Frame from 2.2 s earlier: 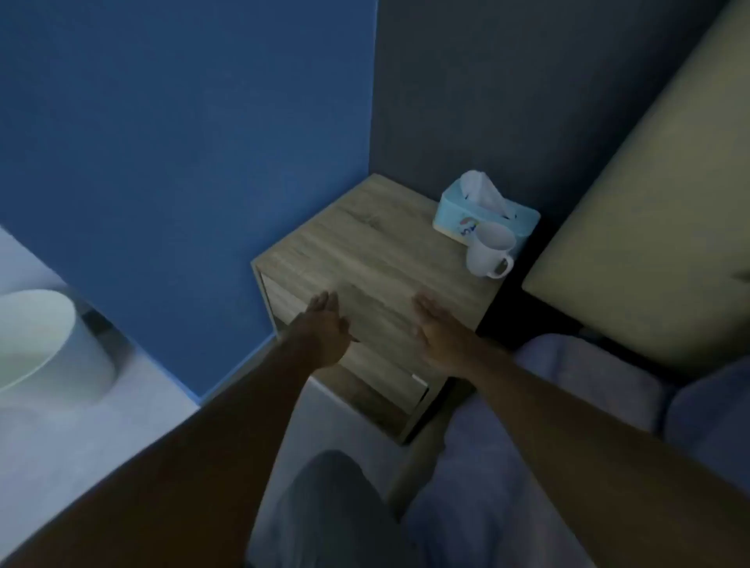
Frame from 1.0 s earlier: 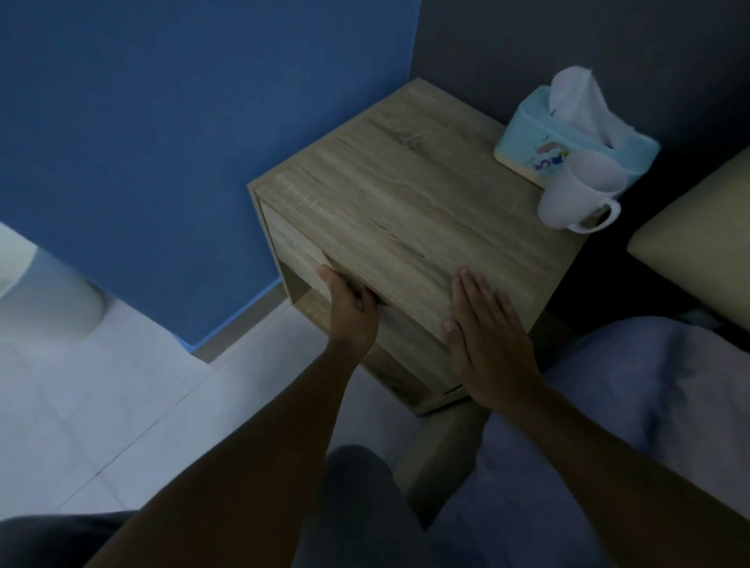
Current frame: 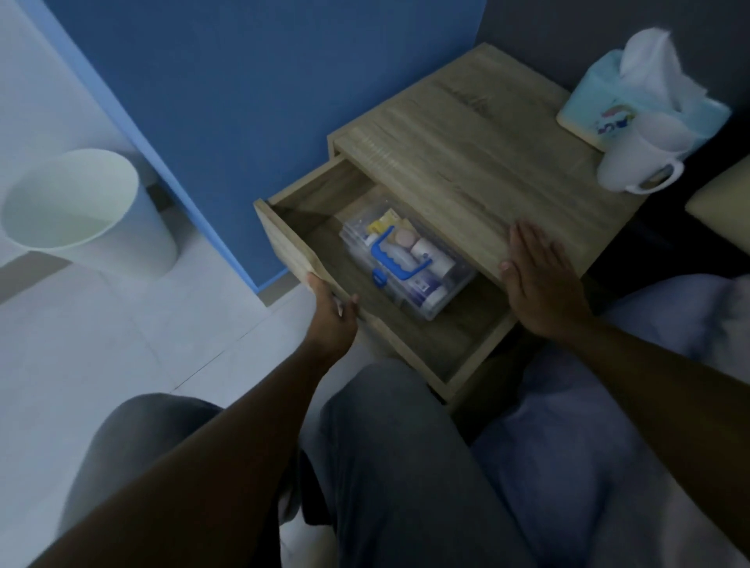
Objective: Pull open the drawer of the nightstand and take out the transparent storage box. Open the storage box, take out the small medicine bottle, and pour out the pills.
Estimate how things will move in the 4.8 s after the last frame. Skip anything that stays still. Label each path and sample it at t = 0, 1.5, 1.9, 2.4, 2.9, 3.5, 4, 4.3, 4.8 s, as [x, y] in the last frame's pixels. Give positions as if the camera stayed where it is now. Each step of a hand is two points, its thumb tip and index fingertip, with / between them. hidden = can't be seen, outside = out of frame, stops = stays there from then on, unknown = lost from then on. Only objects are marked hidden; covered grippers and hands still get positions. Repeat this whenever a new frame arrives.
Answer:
wooden nightstand drawer: [369, 287] [386, 275] stops
clear storage box with blue handle: [405, 260] [405, 259] [391, 258] [391, 145] [415, 117] [413, 107] stops
left hand: [359, 294]/[316, 266] [373, 226]/[364, 215] [356, 210]/[344, 224] [319, 69]/[317, 66] [352, 60]/[366, 58] [349, 64]/[331, 77] [393, 113]/[390, 126] [385, 118]/[385, 129] [389, 149]/[379, 118]
right hand: [509, 263]/[517, 231] [395, 289]/[454, 264] [387, 306]/[439, 266] [398, 198]/[460, 144] [430, 143]/[484, 95] [431, 127]/[480, 81] [436, 133]/[478, 86] [434, 136]/[479, 89] [429, 146]/[478, 92]

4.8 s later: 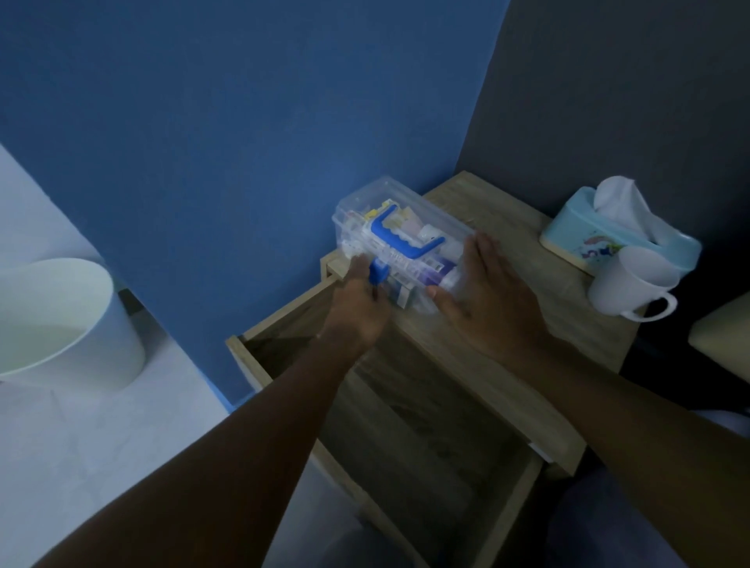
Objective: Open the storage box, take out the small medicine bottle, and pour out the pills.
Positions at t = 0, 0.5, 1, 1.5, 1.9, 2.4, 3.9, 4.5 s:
small clear pill jar: hidden hidden hidden hidden hidden hidden [453, 278] [466, 316]
round pink jar lid: [412, 225] [412, 225] [412, 225] [412, 225] [412, 225] hidden [456, 269] [472, 308]
left hand: [384, 283]/[373, 251] [382, 292]/[369, 226] [375, 304]/[375, 233] [377, 306]/[378, 230] [382, 282]/[376, 224] [364, 282]/[367, 221] [440, 262]/[463, 275] [452, 298]/[476, 313]
right hand: [427, 285]/[471, 233] [503, 197]/[492, 184] [553, 141]/[544, 157] [535, 190]/[555, 158] [500, 210]/[529, 170] [405, 226]/[404, 217] [462, 274]/[451, 248] [470, 330]/[467, 264]

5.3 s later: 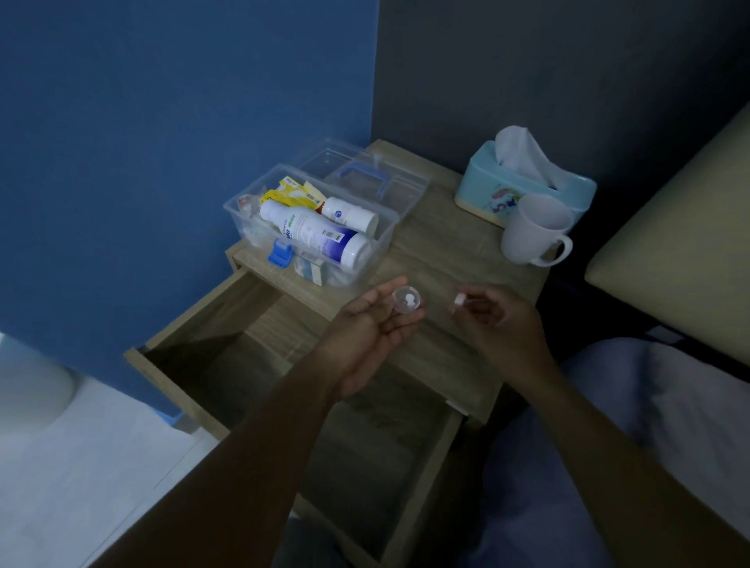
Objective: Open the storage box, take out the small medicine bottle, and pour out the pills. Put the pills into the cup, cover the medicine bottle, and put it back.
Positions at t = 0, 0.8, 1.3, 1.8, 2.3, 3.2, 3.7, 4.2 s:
small clear pill jar: [407, 301] [426, 322] stops
round pink jar lid: [461, 300] [462, 341] stops
white mug: [537, 230] [537, 230] [537, 230] [531, 226] [533, 226] [478, 269] [475, 267] [482, 271]
left hand: [399, 300]/[408, 282] [433, 328]/[426, 299] [406, 333]/[411, 282] [404, 332]/[409, 282] [403, 333]/[409, 282] [406, 336]/[410, 284] [405, 335]/[411, 283] [277, 239]/[290, 235]
right hand: [451, 307]/[456, 290] [458, 356]/[464, 328] [504, 301]/[520, 266] [519, 224]/[563, 197] [515, 221]/[553, 205] [458, 275]/[494, 238] [452, 282]/[492, 239] [396, 211]/[405, 164]

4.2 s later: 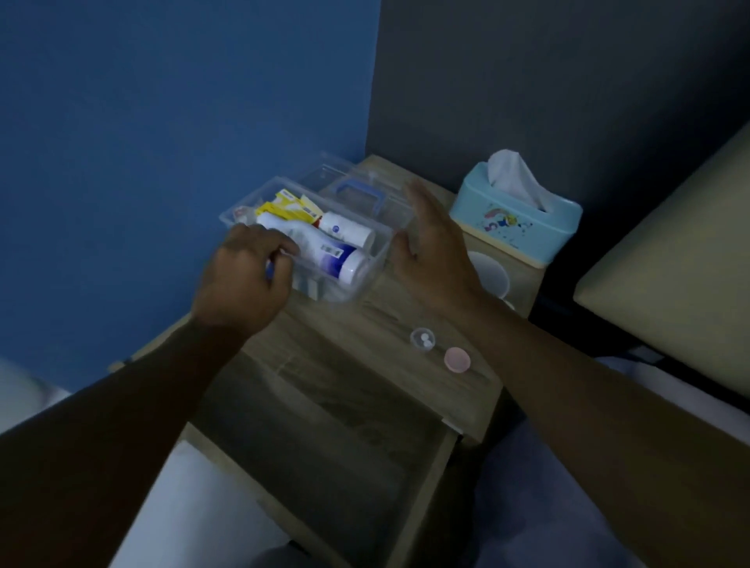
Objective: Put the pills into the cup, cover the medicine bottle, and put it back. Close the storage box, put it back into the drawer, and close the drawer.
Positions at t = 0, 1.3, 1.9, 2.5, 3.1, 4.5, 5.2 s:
left hand: [279, 253]/[291, 249] [263, 294]/[250, 237] [286, 281]/[273, 256] [273, 272]/[265, 256] [278, 258]/[270, 252] [241, 212]/[209, 195] [240, 195]/[224, 188]
right hand: [399, 229]/[408, 184] [372, 275]/[362, 237] [337, 265]/[353, 231] [336, 263]/[348, 233] [337, 263]/[349, 233] [344, 246]/[375, 215] [343, 250]/[369, 232]

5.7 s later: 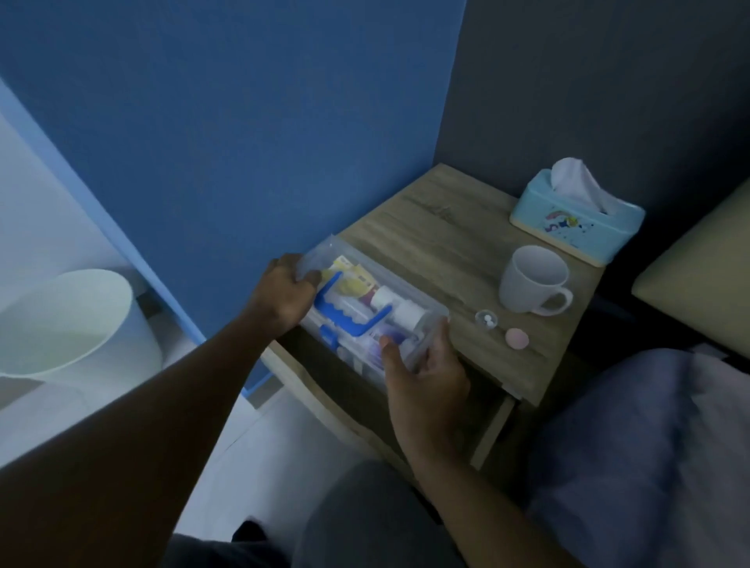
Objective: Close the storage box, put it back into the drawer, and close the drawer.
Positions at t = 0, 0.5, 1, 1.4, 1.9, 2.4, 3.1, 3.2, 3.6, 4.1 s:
wooden nightstand drawer: [369, 392] [369, 392] [369, 392] [369, 392] [369, 392] [370, 391] [393, 348] [399, 344] [403, 339] [405, 339]
clear storage box with blue handle: [368, 310] [378, 352] [384, 363] [386, 360] [384, 368] [384, 368] [384, 368] [384, 368] hidden hidden
left hand: [316, 267]/[303, 259] [340, 314]/[330, 331] [352, 331]/[341, 327] [355, 334]/[340, 322] [331, 382]/[303, 332] [351, 404]/[312, 373] [400, 351]/[358, 326] [406, 344]/[362, 322] [417, 332]/[370, 314] [411, 347]/[388, 326]
right hand: [386, 340]/[430, 310] [389, 381]/[437, 352] [398, 399]/[442, 371] [400, 397]/[438, 363] [495, 404]/[507, 362] [506, 417]/[518, 374] [500, 403]/[515, 373] stops

